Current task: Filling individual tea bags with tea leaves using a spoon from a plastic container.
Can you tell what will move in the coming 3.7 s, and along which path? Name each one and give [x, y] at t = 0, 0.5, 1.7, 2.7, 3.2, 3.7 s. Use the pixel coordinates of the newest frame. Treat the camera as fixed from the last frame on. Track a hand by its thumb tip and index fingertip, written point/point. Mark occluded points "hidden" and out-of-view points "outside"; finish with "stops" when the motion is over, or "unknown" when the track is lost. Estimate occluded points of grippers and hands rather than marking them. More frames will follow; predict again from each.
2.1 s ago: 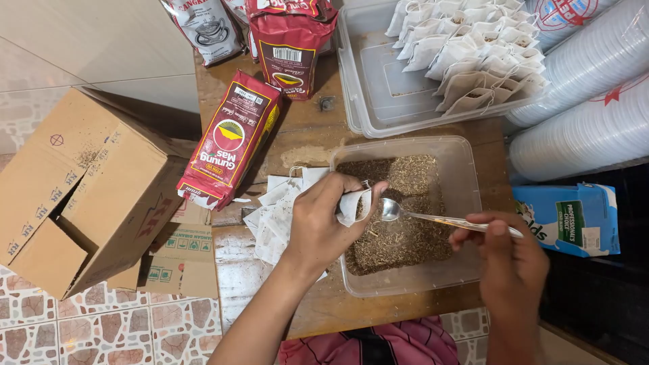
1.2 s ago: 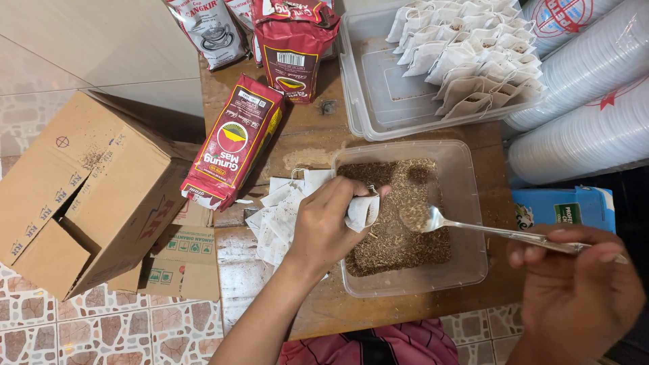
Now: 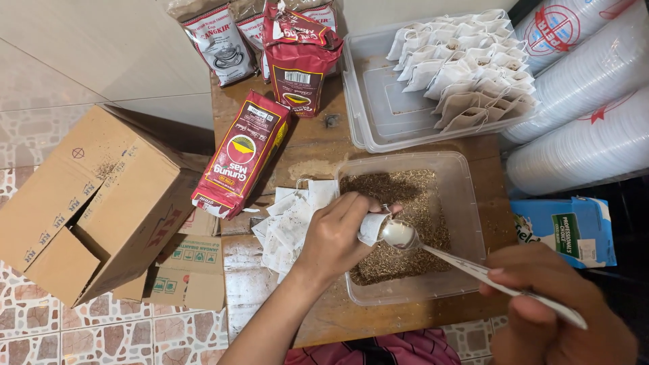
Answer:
long metal spoon: [458, 263] [469, 267] [447, 250] [429, 264] stops
white drawstring tea bag: [371, 228] [370, 230] [368, 216] [372, 222] [385, 237] [407, 217]
left hand: [380, 219]/[374, 213] [397, 219]/[375, 216] [408, 233]/[391, 201] [410, 232]/[396, 196] [419, 267]/[417, 198] [398, 217]/[390, 181]
right hand: [529, 294]/[501, 270] [547, 304]/[505, 277] [495, 280]/[490, 253] [481, 275]/[497, 246] [412, 234]/[413, 231] [435, 217]/[437, 213]

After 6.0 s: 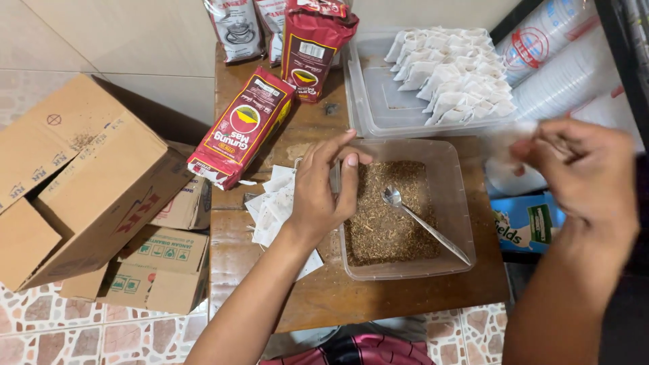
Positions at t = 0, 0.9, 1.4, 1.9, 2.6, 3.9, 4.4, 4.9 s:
white drawstring tea bag: [510, 149] [542, 195] [412, 187] [400, 201] [400, 209] [398, 199] stops
left hand: [356, 163]/[354, 136] [360, 169]/[378, 147] [422, 244]/[418, 156] [402, 212]/[411, 176] [395, 207]/[413, 177] [390, 202]/[403, 172] stops
right hand: [575, 158]/[586, 180] [505, 183]/[530, 181] [424, 202]/[433, 203] [408, 212]/[424, 205] [418, 214]/[413, 212] [405, 220]/[411, 209] [403, 217]/[412, 209] [405, 213]/[415, 197]

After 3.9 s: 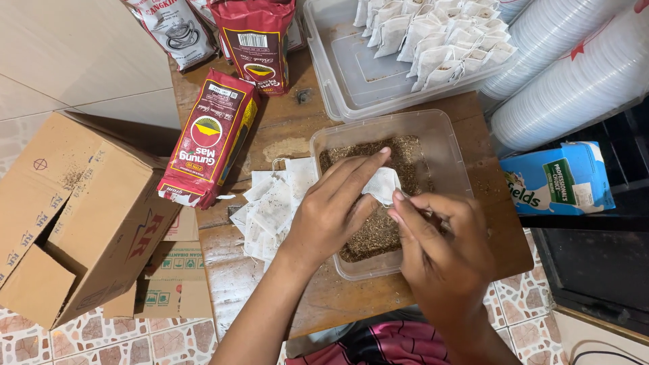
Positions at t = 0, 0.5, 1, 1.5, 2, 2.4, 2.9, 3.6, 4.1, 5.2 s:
long metal spoon: [397, 221] [397, 221] [398, 209] [398, 201] [398, 195] [394, 189] [388, 187] [391, 195] [393, 202] [491, 180]
white drawstring tea bag: [382, 186] [382, 188] [379, 186] [383, 187] [361, 172] [356, 168] [358, 169] [335, 153] [344, 155] [372, 177]
left hand: [376, 189]/[382, 155] [376, 191]/[383, 158] [377, 190]/[381, 157] [380, 191]/[385, 160] [360, 175]/[356, 141] [352, 172]/[358, 132] [353, 175]/[359, 133] [334, 156]/[321, 121] [336, 167]/[333, 126] [366, 188]/[374, 145]
right hand: [394, 208]/[396, 197] [392, 204]/[401, 194] [392, 201]/[399, 181] [390, 196]/[394, 190] [413, 209]/[417, 203] [404, 202]/[412, 200] [394, 197]/[402, 193] [414, 164]/[407, 154] [409, 212]/[389, 192] [602, 163]/[565, 161]

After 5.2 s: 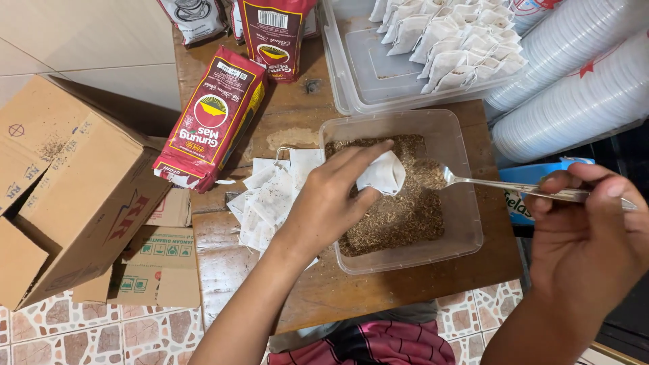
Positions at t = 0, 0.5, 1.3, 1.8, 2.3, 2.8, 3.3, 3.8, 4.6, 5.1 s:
long metal spoon: [507, 187] [499, 191] [441, 213] [476, 212] [494, 199] [514, 204] [437, 226] [513, 200] [468, 218] [482, 211]
white drawstring tea bag: [382, 174] [390, 186] [363, 149] [372, 158] [385, 177] [375, 159] [364, 151] [381, 174] [385, 181] [396, 189]
left hand: [374, 185]/[389, 142] [382, 197]/[401, 160] [366, 165]/[363, 125] [372, 172]/[373, 131] [383, 188]/[395, 152] [376, 175]/[379, 135] [364, 165]/[365, 124] [379, 187]/[388, 147] [383, 193]/[394, 154] [392, 188]/[399, 176]
right hand: [611, 179]/[572, 175] [582, 171]/[559, 167] [490, 213]/[478, 204] [555, 221]/[534, 216] [599, 216]/[559, 204] [615, 262]/[578, 219] [493, 222]/[474, 213] [633, 216]/[591, 199] [551, 280]/[521, 248] [585, 246]/[550, 233]

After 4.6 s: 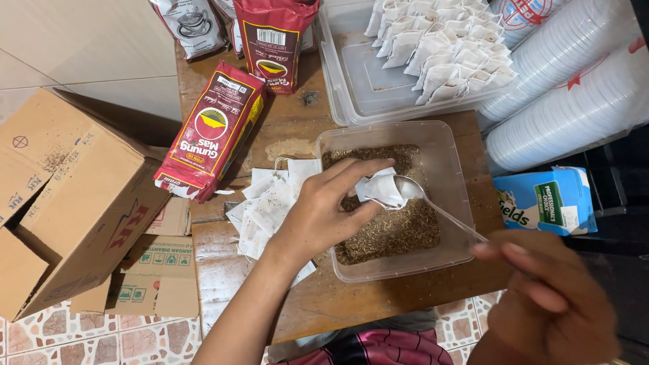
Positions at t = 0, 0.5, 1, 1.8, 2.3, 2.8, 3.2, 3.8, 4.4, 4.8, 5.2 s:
long metal spoon: [461, 225] [474, 218] [479, 223] [470, 222] [474, 215] [477, 223] [475, 216] [466, 212] [402, 226] [503, 206] [494, 200]
white drawstring tea bag: [381, 190] [392, 197] [402, 198] [393, 202] [390, 197] [384, 203] [385, 201] [383, 199] [368, 177] [382, 188] [384, 194]
left hand: [379, 201]/[389, 163] [388, 196]/[394, 185] [386, 200]/[397, 198] [383, 196]/[392, 191] [381, 191]/[387, 188] [374, 186]/[384, 188] [376, 189]/[385, 190] [376, 187]/[382, 185] [356, 167]/[357, 161] [373, 178]/[374, 169] [378, 183]/[383, 171]
right hand: [542, 286]/[513, 254] [574, 252]/[541, 240] [560, 239]/[531, 238] [556, 244]/[524, 230] [579, 239]/[539, 230] [590, 253]/[544, 232] [559, 230]/[525, 212] [545, 225]/[513, 205] [443, 215]/[427, 200] [602, 204]/[574, 187] [610, 206]/[572, 183]

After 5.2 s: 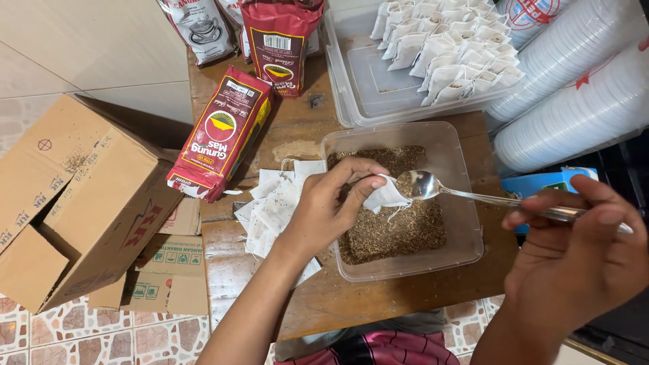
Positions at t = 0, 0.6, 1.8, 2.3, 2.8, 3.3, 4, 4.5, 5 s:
long metal spoon: [497, 201] [519, 213] [484, 201] [435, 234] [447, 214] [489, 188] [515, 211] [453, 237] [421, 242]
white drawstring tea bag: [385, 195] [381, 178] [385, 189] [370, 168] [372, 170] [383, 186] [381, 182] [381, 181] [387, 185]
left hand: [380, 184]/[384, 172] [366, 173]/[372, 161] [376, 179]/[381, 167] [356, 162]/[361, 150] [359, 163]/[364, 151] [372, 175]/[377, 163] [370, 174]/[374, 163] [368, 172]/[372, 162] [374, 177]/[378, 166]
right hand: [613, 207]/[577, 183] [615, 253]/[600, 229] [588, 221]/[549, 202] [502, 231]/[488, 225] [516, 205]/[498, 197] [604, 193]/[570, 176] [621, 227]/[581, 209] [490, 219]/[491, 203] [414, 220]/[426, 206]

